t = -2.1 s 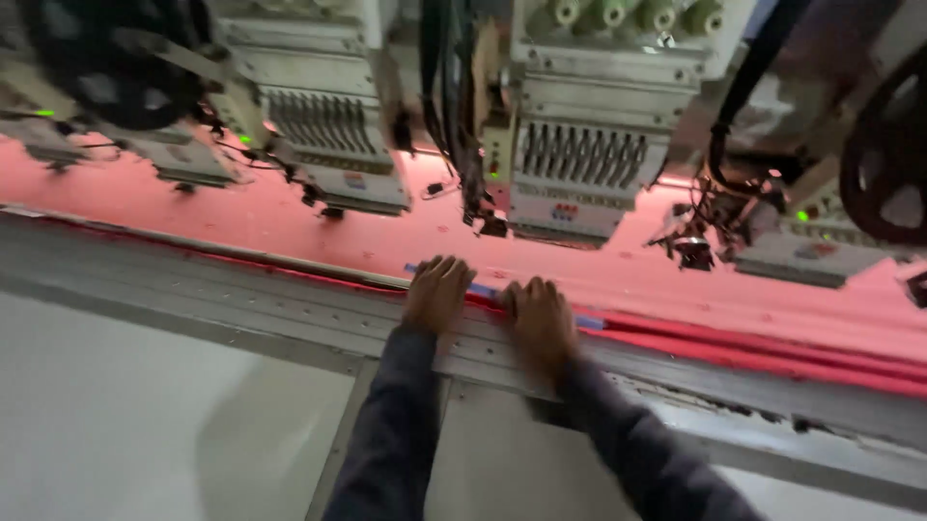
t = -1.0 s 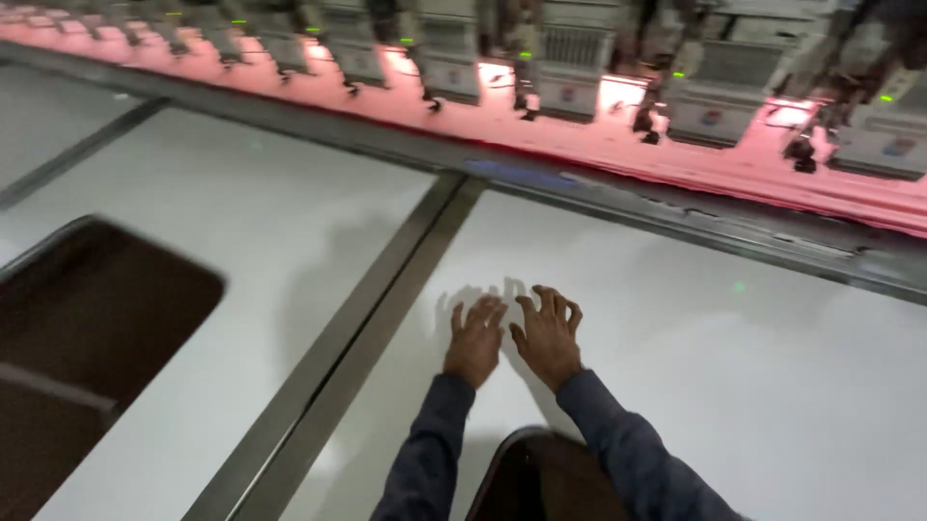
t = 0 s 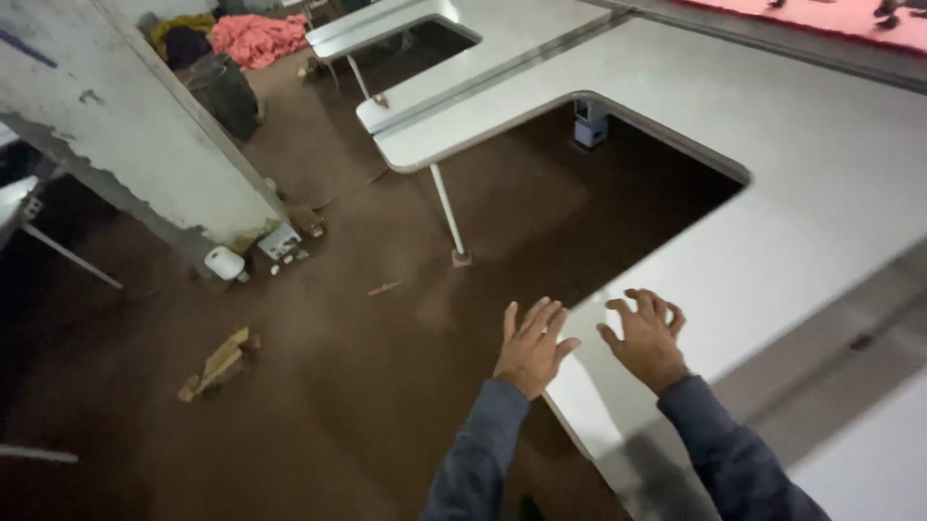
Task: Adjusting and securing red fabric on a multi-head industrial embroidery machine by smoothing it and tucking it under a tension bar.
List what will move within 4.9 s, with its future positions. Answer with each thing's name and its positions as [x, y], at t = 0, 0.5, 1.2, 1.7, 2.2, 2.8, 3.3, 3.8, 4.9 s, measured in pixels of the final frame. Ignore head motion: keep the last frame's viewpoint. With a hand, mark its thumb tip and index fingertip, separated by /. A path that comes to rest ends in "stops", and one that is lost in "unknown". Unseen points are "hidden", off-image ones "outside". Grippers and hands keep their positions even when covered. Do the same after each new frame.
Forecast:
left hand: [580, 344]/[565, 311] [601, 236]/[600, 214] outside outside outside outside outside outside outside
right hand: [602, 328]/[610, 308] [609, 238]/[623, 225] outside outside outside outside outside outside outside

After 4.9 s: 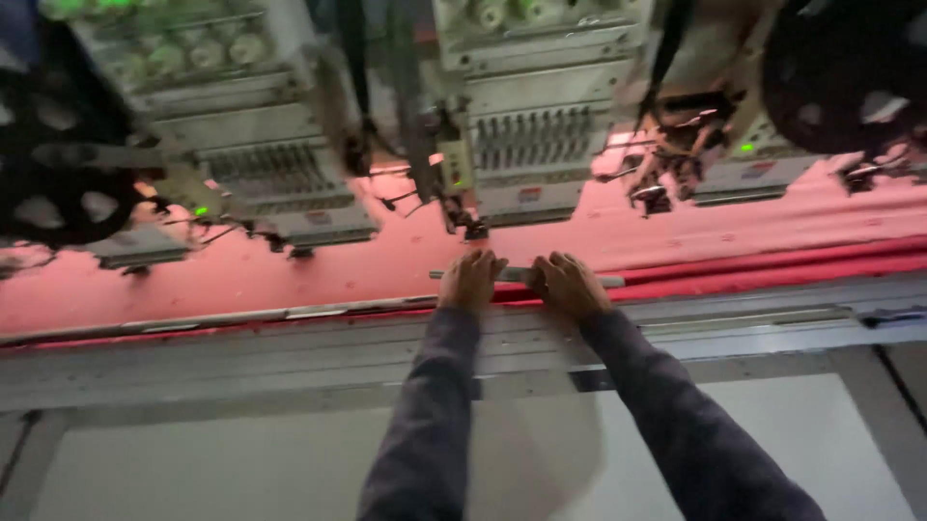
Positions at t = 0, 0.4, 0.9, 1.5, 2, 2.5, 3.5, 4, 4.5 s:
silver clamp strip: [526, 276] [681, 338] [681, 338] [681, 338] [681, 338] [681, 338] [681, 338] [681, 338] hidden
silver clamp strip: [362, 305] [362, 305] [362, 305] [441, 303] [417, 288] [438, 352] stops
silver clamp strip: [203, 320] [203, 320] [203, 320] [203, 320] [203, 320] [203, 320] [243, 318] [250, 294] [184, 364]
left hand: [502, 265]/[490, 268] [376, 301]/[373, 297] [391, 308]/[384, 300] [396, 314]/[385, 303] [350, 282]/[357, 276] [276, 318]/[275, 308] [231, 325]/[227, 312] [245, 302]/[247, 302] [134, 331]/[138, 317]
right hand: [534, 284]/[537, 271] [495, 308]/[517, 289] [453, 196]/[476, 227] [416, 320]/[420, 292] [368, 305]/[379, 294] [349, 313]/[358, 293] [240, 315]/[270, 294] [269, 301]/[283, 303] [155, 392]/[180, 343]

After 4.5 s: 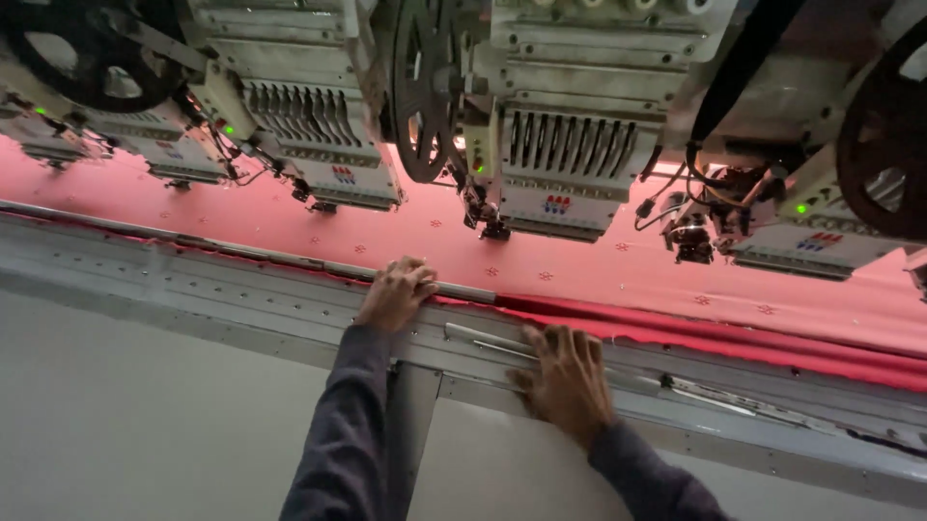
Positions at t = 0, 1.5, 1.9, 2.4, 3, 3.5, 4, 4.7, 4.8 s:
silver clamp strip: [408, 282] [408, 282] [408, 282] [388, 275] [368, 355] [568, 478] hidden hidden hidden
left hand: [436, 290]/[435, 275] [393, 281]/[391, 274] [370, 278]/[366, 268] [347, 261]/[346, 257] [360, 373]/[364, 349] outside outside unknown
right hand: [505, 375]/[527, 326] [444, 183]/[455, 210] [412, 270]/[430, 269] [375, 277]/[376, 261] [413, 372]/[407, 342] outside outside unknown

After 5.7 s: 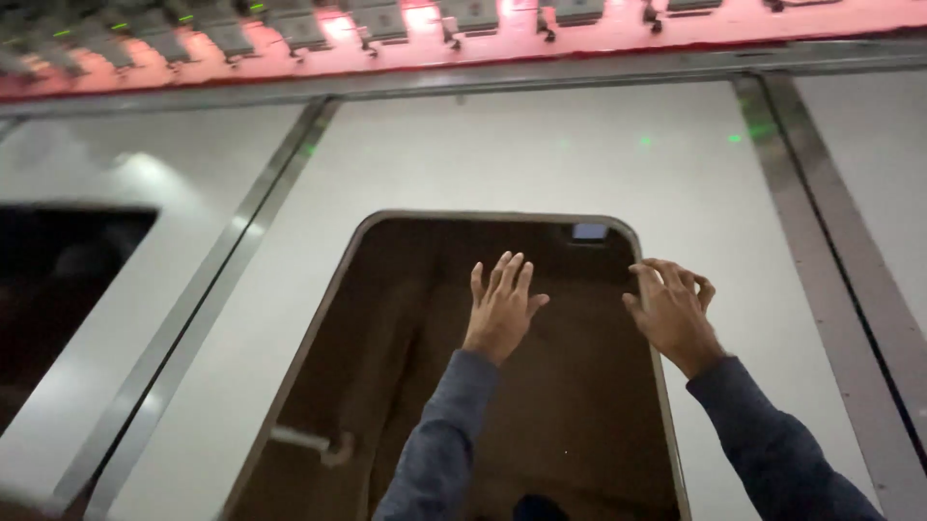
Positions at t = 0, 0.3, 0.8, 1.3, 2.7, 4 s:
left hand: [549, 301]/[529, 266] [668, 266]/[654, 235] [666, 140]/[656, 123] [655, 112]/[648, 109] [643, 127]/[639, 126] [577, 104]/[575, 108]
right hand: [624, 297]/[632, 271] [723, 285]/[733, 266] [699, 144]/[700, 138] [699, 97]/[700, 94] [674, 74]/[701, 76] [601, 60]/[623, 73]

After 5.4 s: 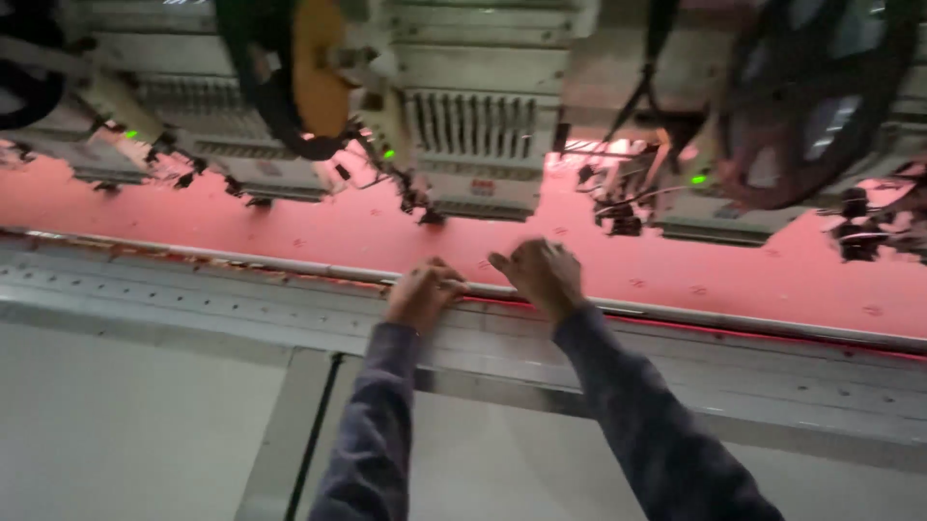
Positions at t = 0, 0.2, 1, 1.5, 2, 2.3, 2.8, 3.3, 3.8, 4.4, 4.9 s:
silver clamp strip: [413, 281] [413, 281] [413, 281] [425, 282] [414, 294] [394, 335] [437, 348] [437, 348] [437, 348] hidden hidden
silver clamp strip: [608, 305] [608, 305] [608, 305] [608, 305] [608, 305] [608, 305] [596, 306] [653, 386] [555, 355] stops
silver clamp strip: [811, 331] [811, 331] [811, 331] [811, 331] [811, 331] [811, 331] [811, 331] [811, 331] [700, 310] [741, 369] [688, 383]
left hand: [465, 291]/[467, 285] [422, 282]/[423, 273] [419, 284]/[421, 275] [415, 281]/[401, 272] [387, 277]/[382, 283] [405, 295]/[397, 280] [563, 299]/[553, 295] [610, 356]/[606, 343] [692, 313]/[678, 294] [742, 356]/[729, 343] [889, 342]/[848, 324]
right hand: [496, 252]/[523, 279] [411, 213]/[428, 208] [394, 188]/[418, 210] [427, 284]/[451, 272] [412, 294]/[431, 300] [428, 327]/[440, 291] [590, 308]/[606, 295] [635, 398]/[653, 358] [716, 311]/[729, 303] [754, 397]/[766, 358] [919, 340]/outside

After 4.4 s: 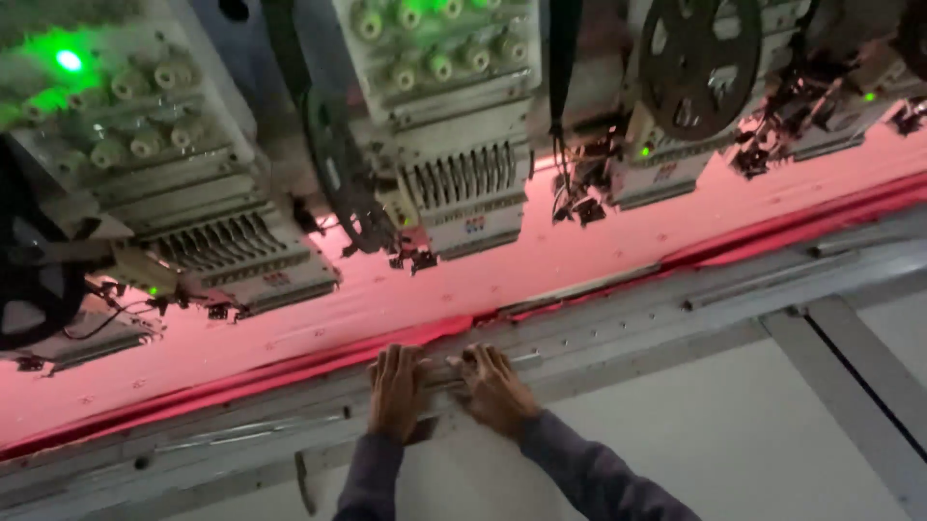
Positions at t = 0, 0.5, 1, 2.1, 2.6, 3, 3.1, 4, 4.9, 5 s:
silver clamp strip: [452, 370] [418, 398] [418, 398] hidden hidden hidden hidden hidden hidden hidden
silver clamp strip: [579, 291] [586, 292] [608, 295] hidden hidden hidden hidden hidden hidden hidden
left hand: [428, 364]/[423, 356] [567, 301]/[543, 296] [570, 306]/[551, 300] outside outside unknown
right hand: [447, 393]/[449, 357] [581, 292]/[590, 283] [598, 299]/[611, 295] outside outside unknown

